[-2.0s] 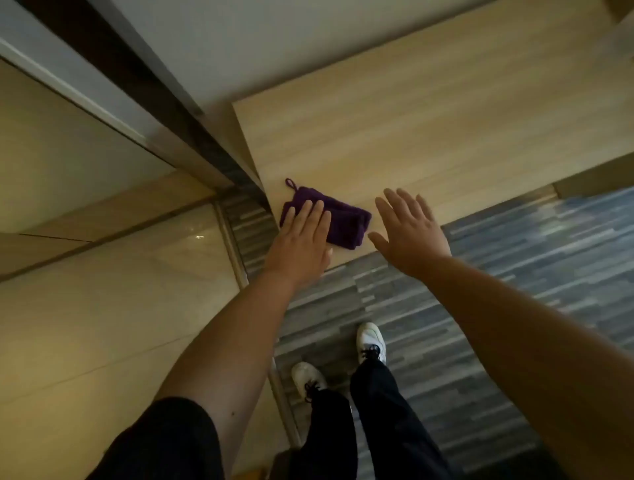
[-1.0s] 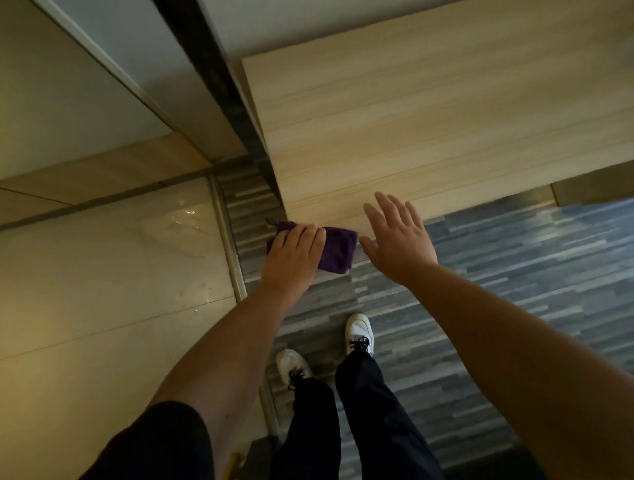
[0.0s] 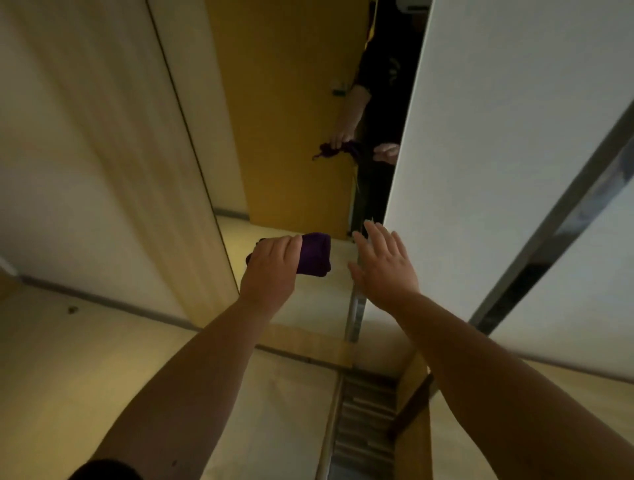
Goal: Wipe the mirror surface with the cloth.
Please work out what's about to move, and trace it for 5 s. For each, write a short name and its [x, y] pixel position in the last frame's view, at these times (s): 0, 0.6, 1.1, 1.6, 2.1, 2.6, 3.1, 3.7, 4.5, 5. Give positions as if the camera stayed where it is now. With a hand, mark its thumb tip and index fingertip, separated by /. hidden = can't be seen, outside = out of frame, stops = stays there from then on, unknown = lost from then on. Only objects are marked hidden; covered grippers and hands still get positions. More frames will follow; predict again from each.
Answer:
purple cloth: [291, 255] [246, 55] outside outside outside [211, 39] outside outside outside [301, 13]
left hand: [286, 264]/[293, 241] [237, 60]/[243, 28] outside outside outside [225, 62]/[210, 4] outside [266, 7]/outside outside [304, 51]/outside
right hand: [350, 259]/[356, 228] [308, 66]/[316, 35] outside outside outside outside outside outside outside outside

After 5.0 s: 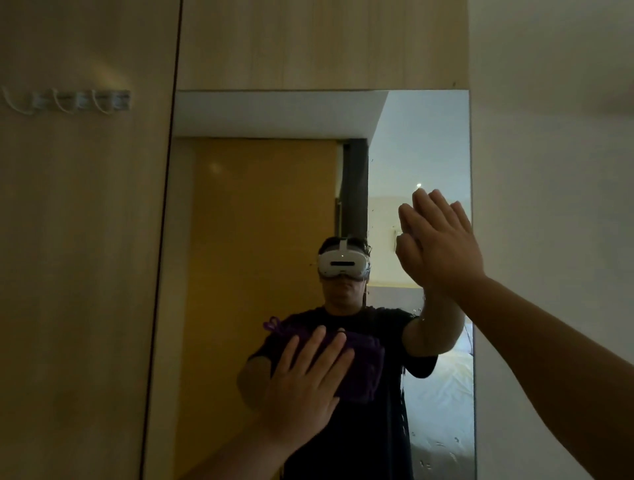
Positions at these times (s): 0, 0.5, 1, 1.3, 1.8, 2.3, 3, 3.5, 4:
purple cloth: [327, 365] [355, 130] [373, 328] [373, 349] [407, 132] [438, 382] [294, 343] [162, 339] [190, 369]
left hand: [330, 403]/[345, 355] [371, 138]/[369, 106] [380, 359]/[391, 311] [374, 351]/[390, 333] [430, 144]/[423, 111] [447, 407]/[459, 367] [300, 350]/[305, 324] [174, 351]/[175, 321] [208, 390]/[208, 351]
right hand: [406, 234]/[406, 211] [468, 222]/[476, 195] [468, 224]/[475, 195] [472, 223]/[478, 197] [488, 227]/[500, 197] [491, 228]/[501, 201] [381, 322]/[386, 285] [256, 380]/[272, 341] [262, 370]/[273, 332]

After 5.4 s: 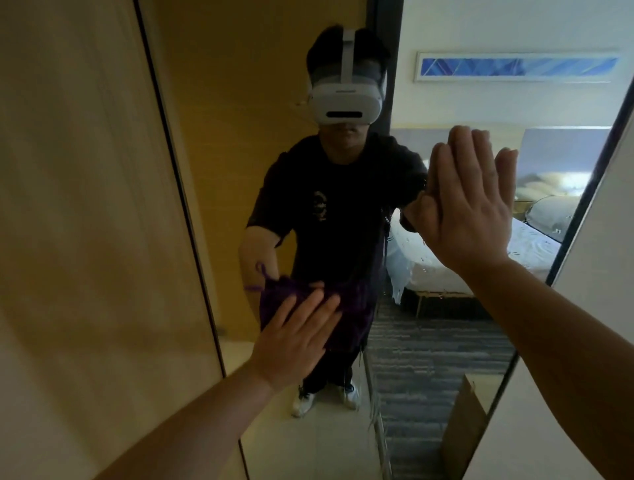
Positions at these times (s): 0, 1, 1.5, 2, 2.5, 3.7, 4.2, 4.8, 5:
purple cloth: [313, 317] [392, 124] [365, 351] [419, 163] [457, 262] [541, 171] [484, 366] [429, 355] [358, 371]
left hand: [323, 334]/[335, 304] [405, 161]/[420, 109] [375, 363]/[391, 352] [417, 167]/[443, 146] [465, 265]/[488, 253] [560, 188]/[577, 154] [495, 385]/[512, 365] [447, 352]/[451, 340] [376, 370]/[381, 349]
right hand: [426, 188]/[450, 141] [481, 170]/[512, 116] [487, 167]/[512, 118] [524, 187]/[558, 127] [555, 166]/[585, 115] [597, 185]/outside [598, 188]/outside [558, 279]/[565, 225] [474, 333]/[467, 278]

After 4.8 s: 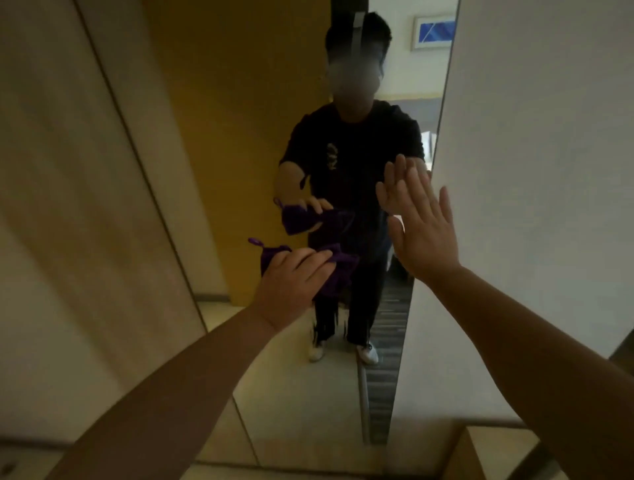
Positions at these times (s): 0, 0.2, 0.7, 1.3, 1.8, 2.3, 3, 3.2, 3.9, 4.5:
purple cloth: [308, 269] [254, 278] [194, 289] [224, 326] [199, 276] [225, 264] [248, 356] [250, 282] [287, 365] [287, 300]
left hand: [317, 266]/[329, 261] [261, 274]/[276, 266] [200, 287]/[212, 277] [231, 326]/[232, 319] [215, 282]/[212, 258] [239, 276]/[237, 256] [255, 355]/[260, 349] [251, 288]/[254, 274] [291, 377]/[299, 366] [289, 306]/[294, 293]
right hand: [393, 212]/[398, 174] [329, 250]/[337, 216] [264, 291]/[269, 258] [276, 316]/[279, 294] [284, 306]/[287, 285] [290, 290]/[295, 268] [320, 306]/[331, 284] [329, 306]/[338, 283] [332, 313]/[339, 292] [361, 314]/[372, 290]

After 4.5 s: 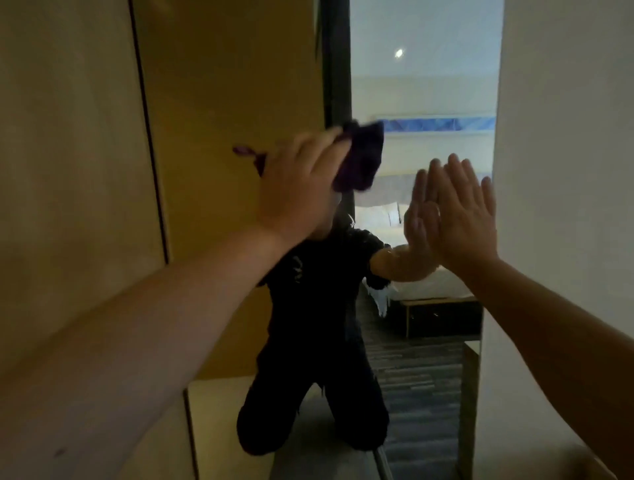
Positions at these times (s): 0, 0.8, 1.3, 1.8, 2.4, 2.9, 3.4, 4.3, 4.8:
purple cloth: [323, 162] [360, 385] [398, 145] [423, 286] [424, 335] [395, 419] [221, 414] outside [262, 435]
left hand: [325, 174]/[336, 144] [371, 398]/[379, 387] [404, 163]/[411, 128] [438, 304]/[451, 271] [432, 350]/[448, 331] [403, 420]/[411, 404] [226, 415]/[238, 396] outside [262, 436]/[263, 416]
right hand: [430, 199]/[441, 163] [447, 201]/[451, 171] [514, 199]/[521, 171] [499, 212]/[514, 184] [503, 245]/[510, 215] [459, 300]/[467, 266] [314, 409]/[313, 370] [314, 398]/[307, 372] [335, 400]/[327, 368]

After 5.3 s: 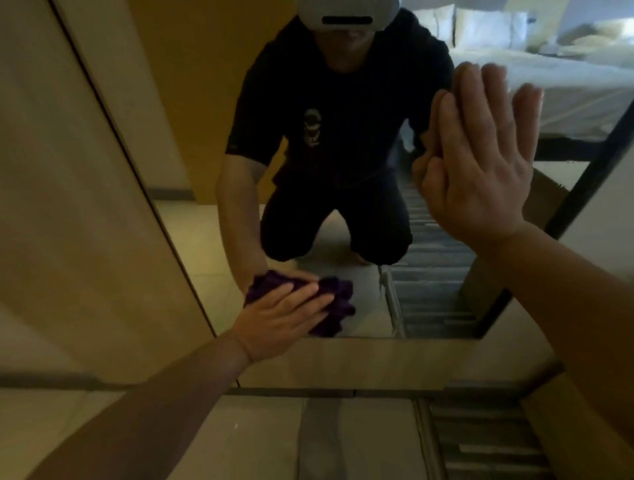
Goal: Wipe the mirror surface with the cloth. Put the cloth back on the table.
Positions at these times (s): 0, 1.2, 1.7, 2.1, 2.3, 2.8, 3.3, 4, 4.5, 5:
purple cloth: [300, 303] [374, 339] [469, 196] [481, 271] [429, 325] [597, 79] [482, 294] [446, 378] hidden hidden
left hand: [302, 315]/[324, 301] [373, 350]/[391, 340] [486, 198]/[507, 184] [490, 285]/[525, 264] [433, 336]/[456, 323] [629, 63]/outside [478, 309]/[513, 291] [455, 360]/[470, 342] unknown
right hand: [443, 141]/[455, 85] [550, 109]/[588, 52] outside outside [602, 178]/outside [594, 183]/outside [596, 184]/outside [599, 193]/[632, 144] unknown

